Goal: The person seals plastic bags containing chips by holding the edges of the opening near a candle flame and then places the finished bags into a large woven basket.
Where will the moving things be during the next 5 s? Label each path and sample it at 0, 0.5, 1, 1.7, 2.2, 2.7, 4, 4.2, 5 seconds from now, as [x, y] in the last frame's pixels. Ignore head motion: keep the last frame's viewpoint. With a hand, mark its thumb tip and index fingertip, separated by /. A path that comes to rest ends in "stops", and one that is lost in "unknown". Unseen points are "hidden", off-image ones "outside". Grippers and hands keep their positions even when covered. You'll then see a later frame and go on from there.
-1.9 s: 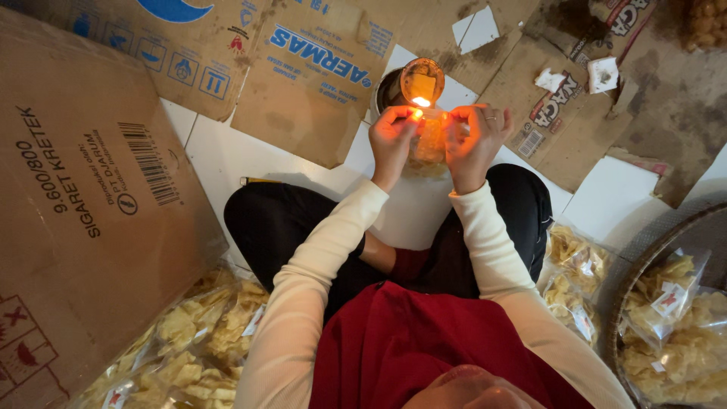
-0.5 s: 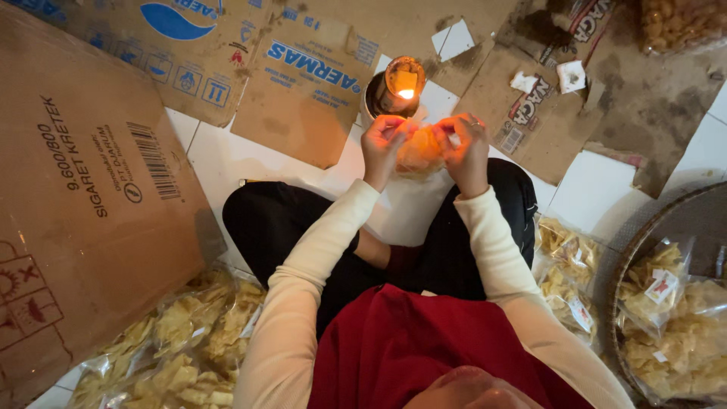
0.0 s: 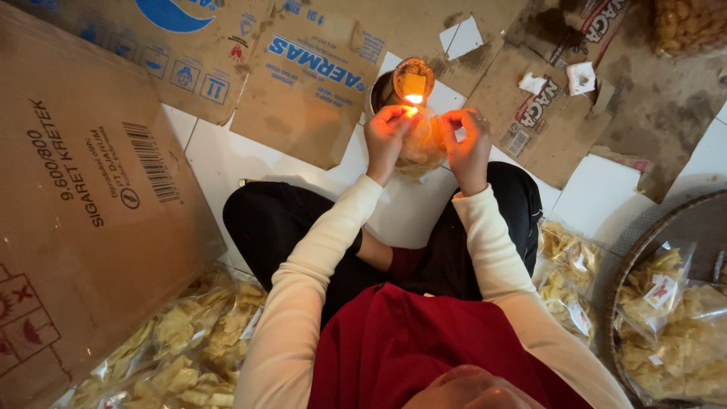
clear plastic bag of chips: [421, 145] [426, 147] [444, 176] [647, 289] outside outside stops
clear plastic bag of chips: [652, 291] [652, 291] [652, 291] [652, 291] [652, 291] [652, 291] [687, 278] [705, 280] outside
left hand: [410, 116]/[410, 111] [413, 121]/[411, 119] [424, 141]/[419, 139] [422, 188]/[418, 183] [418, 195]/[414, 190] [409, 189]/[405, 186] [412, 200]/[408, 197] [410, 201]/[407, 199] [429, 204]/[424, 200]
right hand: [442, 120]/[446, 121] [446, 126]/[449, 120] [468, 161]/[472, 158] [646, 265]/[642, 268] [693, 256]/[695, 259] [612, 290]/[636, 283] [724, 293]/outside outside outside

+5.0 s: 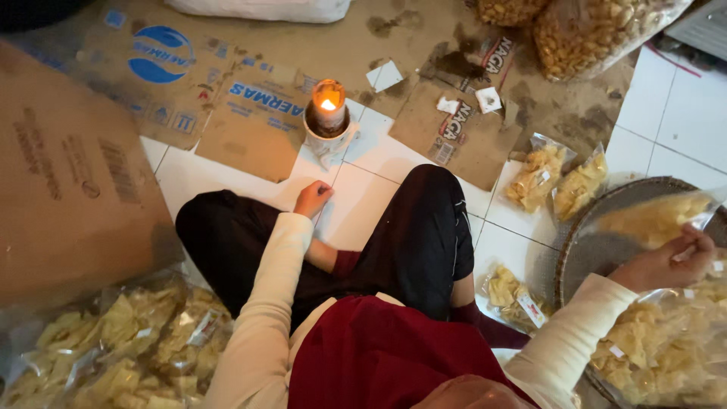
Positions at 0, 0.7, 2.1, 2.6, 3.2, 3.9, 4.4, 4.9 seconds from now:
clear plastic bag of chips: [653, 218] [353, 186] [340, 188] [341, 191] [350, 203] [351, 190] [348, 188] [367, 206]
left hand: [334, 190]/[330, 188] [337, 227]/[339, 181] [331, 203]/[321, 178] [335, 207]/[322, 177] [341, 229]/[325, 176] [343, 212]/[330, 176] [351, 212]/[329, 169] [359, 217]/[347, 183]
right hand: [680, 237]/[687, 233] [345, 150]/[346, 143] [334, 204]/[330, 174] [338, 209]/[323, 168] [342, 215]/[324, 191] [335, 183]/[330, 165] [338, 177]/[333, 166] [353, 186]/[358, 172]

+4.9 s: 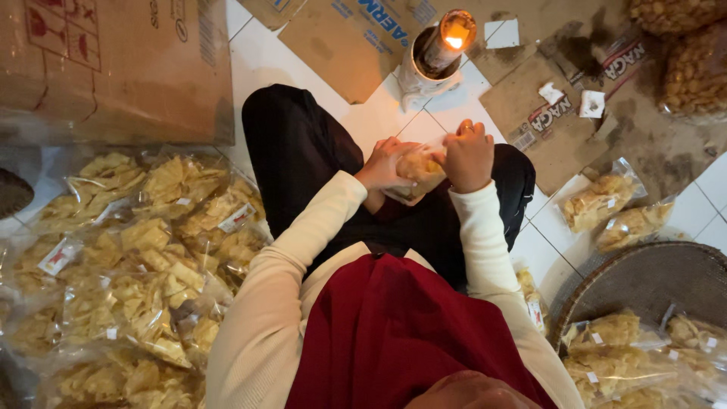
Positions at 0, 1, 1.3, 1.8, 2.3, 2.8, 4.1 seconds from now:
clear plastic bag of chips: [417, 173] [417, 167] [415, 168] [422, 169] [424, 164] [422, 162] [407, 146]
left hand: [413, 186]/[420, 148] [423, 178]/[433, 141] [425, 172]/[430, 145] [421, 184]/[426, 150] [423, 173]/[427, 140] [422, 182]/[430, 139] [411, 165]/[414, 136]
right hand: [431, 159]/[446, 148] [432, 156]/[434, 148] [428, 162]/[428, 148] [449, 155]/[458, 151] [470, 139]/[475, 138] [448, 154]/[447, 141] [419, 167]/[424, 127]

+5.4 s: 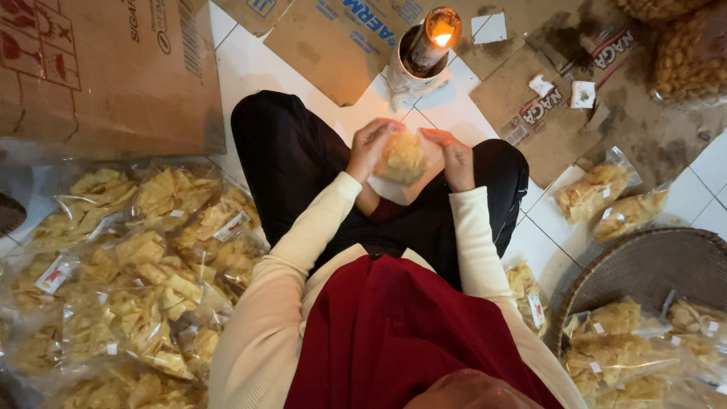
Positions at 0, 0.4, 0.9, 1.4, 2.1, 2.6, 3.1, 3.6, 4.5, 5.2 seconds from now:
clear plastic bag of chips: [402, 160] [415, 157] [407, 175] [404, 172] [400, 172] [397, 170] [397, 174] [396, 174] [393, 169] [409, 107]
left hand: [389, 128]/[397, 128] [388, 144]/[383, 128] [409, 158]/[402, 155] [392, 147]/[394, 145] [382, 146]/[387, 145] [381, 142]/[381, 125] [405, 150]/[404, 143] [406, 149]/[402, 144] [403, 141]/[400, 138] [426, 68]/[418, 65]
right hand: [445, 139]/[427, 135] [470, 136]/[443, 135] [446, 144]/[422, 150] [451, 142]/[427, 147] [441, 155]/[438, 150] [436, 157]/[432, 152] [432, 157]/[429, 152] [416, 149]/[417, 141] [412, 144]/[413, 140] [441, 76]/[440, 77]

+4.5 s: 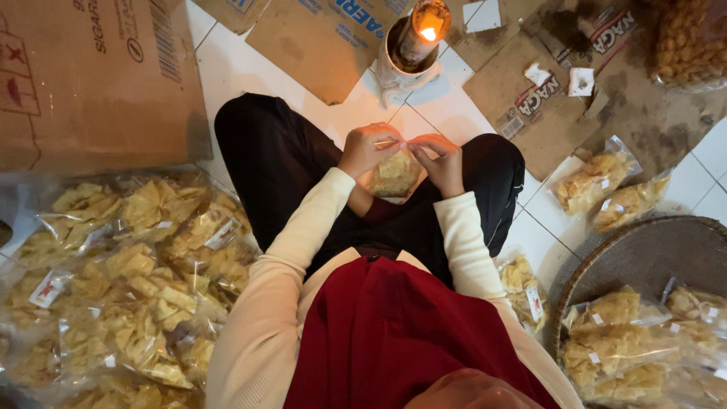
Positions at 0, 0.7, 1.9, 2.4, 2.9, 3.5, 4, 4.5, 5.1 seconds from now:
clear plastic bag of chips: [393, 173] [407, 106] [412, 85] [414, 85] [414, 83] [412, 83] [411, 81] [410, 80] [404, 82]
left hand: [403, 144]/[399, 142] [422, 66]/[414, 63] [419, 48]/[414, 41] [419, 48]/[413, 43] [418, 47]/[412, 45] [421, 43]/[417, 40] [419, 42]/[415, 42] [413, 39]/[410, 41] [407, 41]/[404, 42]
right hand: [411, 146]/[413, 142] [439, 73]/[438, 73] [443, 50]/[444, 51] [447, 50]/[448, 51] [451, 49]/[451, 50] [457, 52]/[456, 54] [455, 53]/[456, 53] [453, 52]/[452, 52] [450, 54]/[449, 54]

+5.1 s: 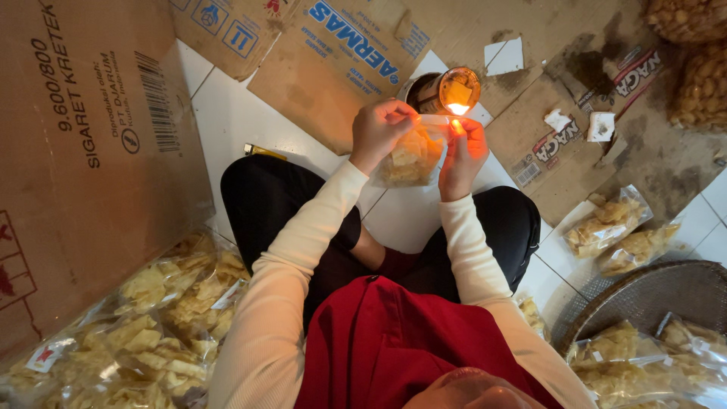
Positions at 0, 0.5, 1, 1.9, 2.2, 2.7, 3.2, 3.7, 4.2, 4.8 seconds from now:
clear plastic bag of chips: [411, 155] [408, 155] [410, 156] [418, 157] [428, 158] [434, 156] stops
left hand: [415, 118]/[411, 117] [413, 119]/[408, 119] [413, 125]/[410, 122] [424, 136]/[420, 129] [430, 129]/[423, 125] [433, 124]/[428, 120] stops
right hand: [459, 127]/[458, 125] [456, 127]/[453, 124] [462, 134]/[469, 127] [454, 138]/[451, 137] [466, 131]/[463, 132] [473, 126]/[470, 125] [477, 127]/[474, 127] [480, 129]/[478, 128] [484, 130]/[483, 131] [489, 132]/[486, 132]

